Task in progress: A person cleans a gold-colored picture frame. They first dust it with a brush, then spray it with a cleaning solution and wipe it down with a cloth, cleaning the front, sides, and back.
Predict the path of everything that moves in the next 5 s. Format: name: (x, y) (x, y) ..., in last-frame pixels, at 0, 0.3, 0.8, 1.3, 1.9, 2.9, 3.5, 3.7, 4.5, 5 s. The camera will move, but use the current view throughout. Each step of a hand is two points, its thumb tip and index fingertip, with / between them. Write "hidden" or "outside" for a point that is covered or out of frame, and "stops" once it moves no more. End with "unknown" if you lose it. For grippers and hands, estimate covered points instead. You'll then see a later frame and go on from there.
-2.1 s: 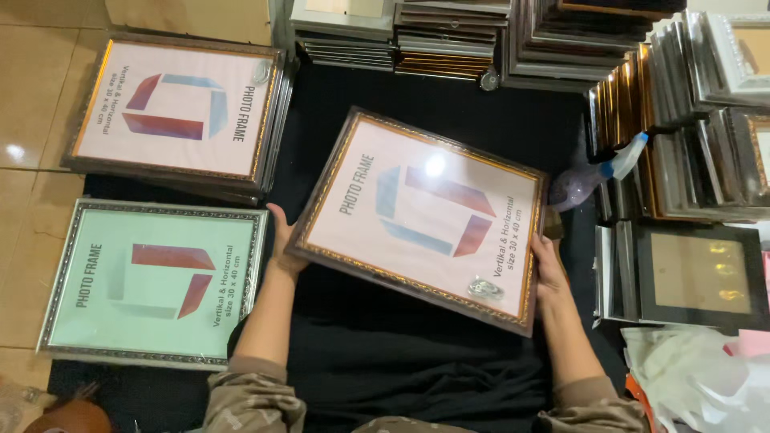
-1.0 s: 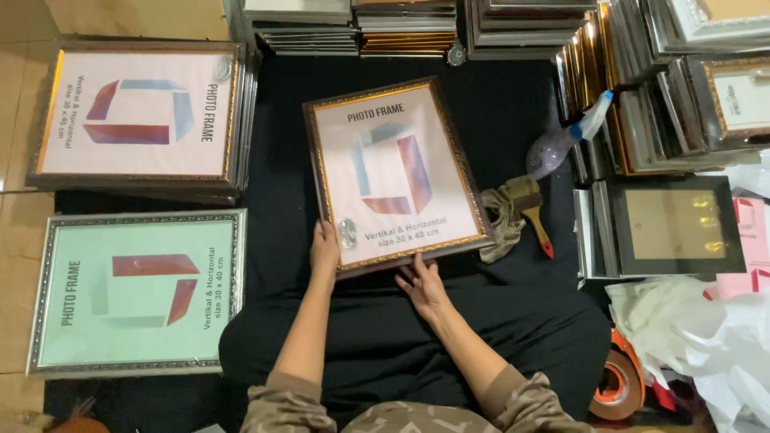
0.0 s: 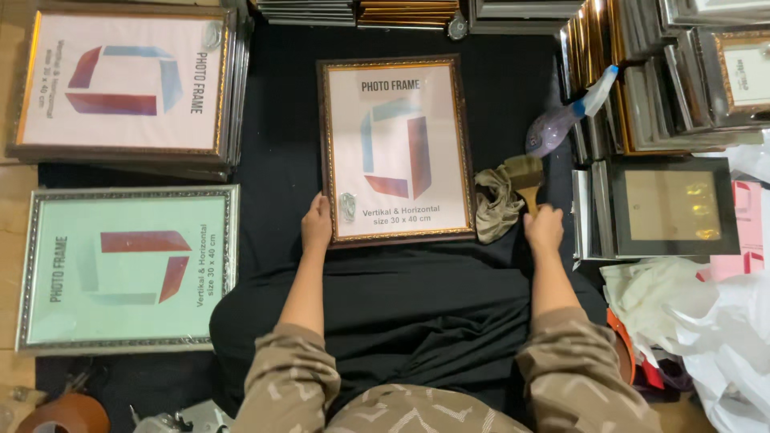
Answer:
wooden brush with red tip: (529, 192) (529, 170) (417, 175) (524, 202) (509, 176) (492, 5) outside outside (498, 14) (479, 52)
left hand: (324, 195)/(324, 191) (316, 200)/(315, 201) (288, 200)/(317, 199) (311, 193)/(322, 193) (335, 198)/(318, 187) (347, 187)/(326, 167) (343, 186)/(332, 165) stops
right hand: (526, 215)/(539, 208) (520, 206)/(533, 202) (429, 247)/(424, 235) (529, 254)/(524, 235) (516, 240)/(521, 219) (503, 108)/(503, 110) (398, 63)/(398, 63) (391, 42)/(383, 39) (518, 54)/(525, 63) (499, 99)/(504, 110)

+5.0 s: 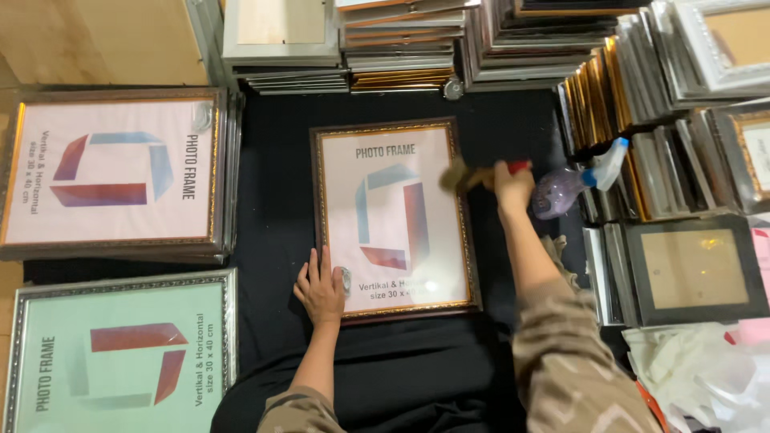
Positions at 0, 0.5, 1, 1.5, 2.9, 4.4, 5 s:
wooden brush with red tip: (481, 177) (490, 218) (404, 170) (313, 310) (485, 107) (326, 238) (323, 85)
left hand: (337, 267)/(327, 247) (337, 271)/(324, 251) (289, 283)/(277, 276) (217, 288)/(223, 272) (332, 262)/(310, 246) (271, 262)/(319, 250) (348, 273)/(327, 244)
right hand: (496, 164)/(502, 172) (498, 203)/(504, 216) (418, 180)/(411, 168) (321, 324)/(325, 315) (499, 105)/(504, 106) (340, 215)/(350, 214) (335, 66)/(341, 79)

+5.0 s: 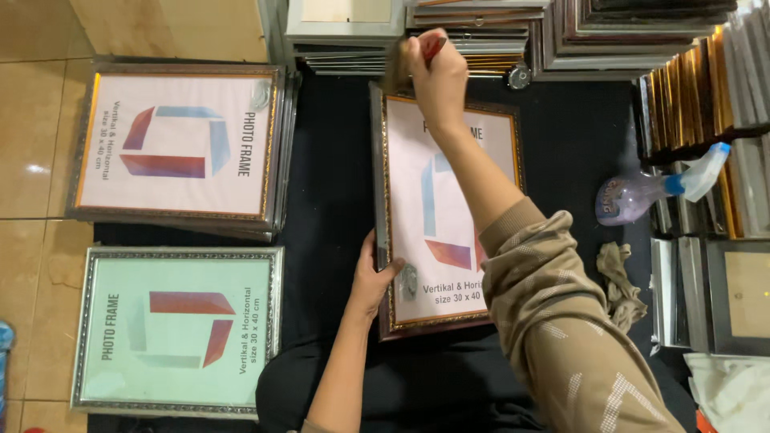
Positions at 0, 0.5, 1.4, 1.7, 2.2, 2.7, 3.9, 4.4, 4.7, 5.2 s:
wooden brush with red tip: (410, 60) (545, 139) (604, 291) (601, 291) (591, 279) stops
purple spray bottle: (651, 191) (651, 191) (651, 191) (651, 191) (636, 178) (488, 274) (515, 245) (653, 195) (645, 191) (645, 191)
crumpled beige cloth: (621, 285) (621, 285) (621, 285) (621, 285) (621, 285) (621, 285) (621, 285) (621, 285) (621, 285) (598, 285)
left hand: (403, 258)/(382, 227) (388, 246)/(372, 219) (375, 236)/(360, 224) (367, 231)/(355, 222) (370, 232)/(362, 223) (370, 233)/(364, 225) (370, 233)/(363, 223) (368, 235)/(361, 224) (370, 235)/(361, 223) (373, 241)/(359, 223)
right hand: (413, 41)/(418, 55) (558, 130)/(561, 141) (619, 268)/(625, 283) (609, 266)/(613, 261) (625, 162)/(644, 160) (470, 226)/(484, 223) (502, 187)/(507, 198) (666, 162)/(690, 160) (619, 273)/(622, 266) (623, 278)/(614, 252)

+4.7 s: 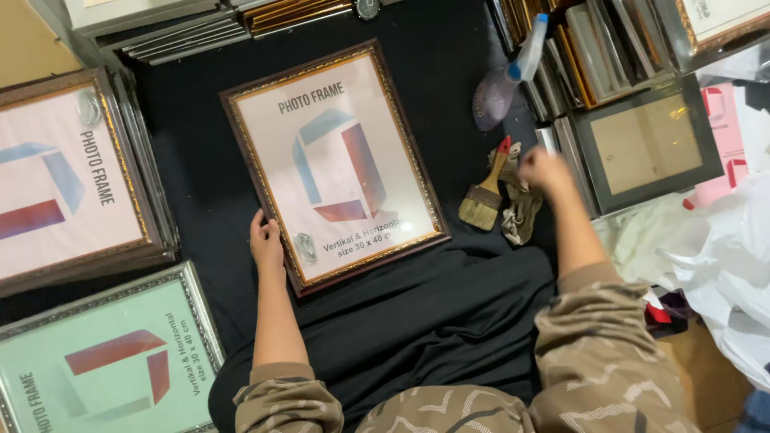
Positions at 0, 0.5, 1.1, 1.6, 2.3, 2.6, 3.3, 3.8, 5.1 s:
crumpled beige cloth: (520, 201) (464, 200) (329, 99) (308, 79) (317, 36) (219, 112) (213, 103) (202, 94) (299, 91)
left hand: (274, 216)/(261, 208) (280, 221)/(260, 207) (271, 197)/(265, 211) (256, 168)/(241, 153) (255, 174)/(245, 156) (257, 179)/(245, 162) (250, 183)/(221, 172) (243, 188)/(222, 176) (257, 177)/(244, 163)
right hand: (520, 170)/(522, 163) (497, 176)/(483, 154) (374, 102)/(372, 81) (353, 85)/(349, 67) (358, 52)/(352, 32) (249, 130)/(232, 110) (235, 117)/(228, 103) (251, 105)/(233, 85) (347, 111)/(336, 103)

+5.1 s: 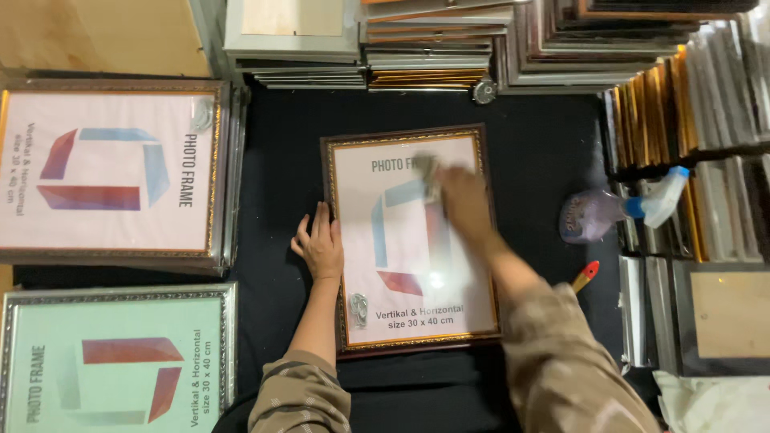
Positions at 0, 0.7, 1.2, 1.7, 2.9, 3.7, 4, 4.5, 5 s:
crumpled beige cloth: (433, 177) (465, 129) (463, 200) (451, 200) (465, 230) (349, 235) (371, 149) (322, 181) (332, 211)
left hand: (335, 221)/(326, 203) (336, 220)/(330, 203) (336, 219)/(330, 201) (335, 218)/(330, 201) (425, 19)/outside (335, 253)/(327, 240) (333, 267)/(314, 251) (337, 272)/(316, 253) (345, 267)/(321, 244)
right hand: (442, 184)/(433, 174) (467, 148)/(468, 134) (467, 213)/(469, 193) (451, 212)/(450, 193) (464, 245)/(464, 224) (359, 232)/(349, 220) (367, 162)/(363, 149) (316, 195)/(316, 187) (338, 223)/(326, 211)

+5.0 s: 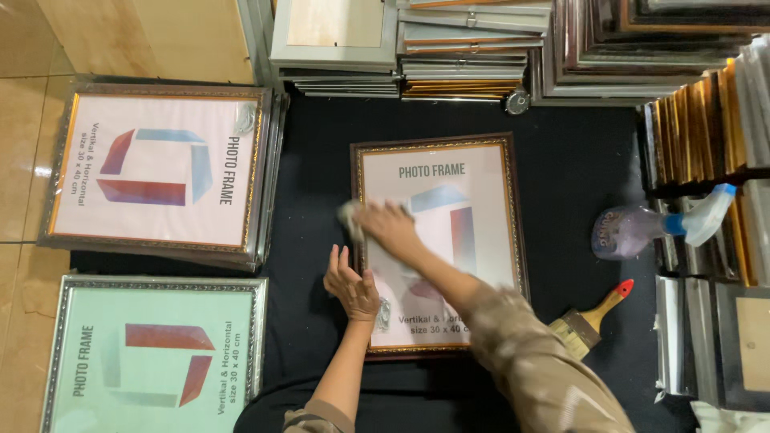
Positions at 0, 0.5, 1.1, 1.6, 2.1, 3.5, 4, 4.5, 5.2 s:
crumpled beige cloth: (359, 218) (489, 156) (482, 243) (366, 338) (400, 325) (376, 361) (433, 363) (381, 354) (495, 233)
left hand: (369, 273)/(347, 250) (365, 259)/(354, 238) (359, 262)/(353, 241) (360, 259)/(355, 238) (363, 264)/(356, 242) (363, 277)/(362, 254) (368, 285)/(358, 255) (368, 284)/(359, 254) (382, 286)/(359, 259)
right hand: (364, 230)/(353, 218) (490, 169)/(495, 154) (469, 259)/(467, 249) (369, 346)/(354, 331) (406, 334)/(397, 322) (372, 355)/(366, 348) (435, 380)/(412, 372) (385, 370)/(365, 360) (495, 236)/(493, 216)

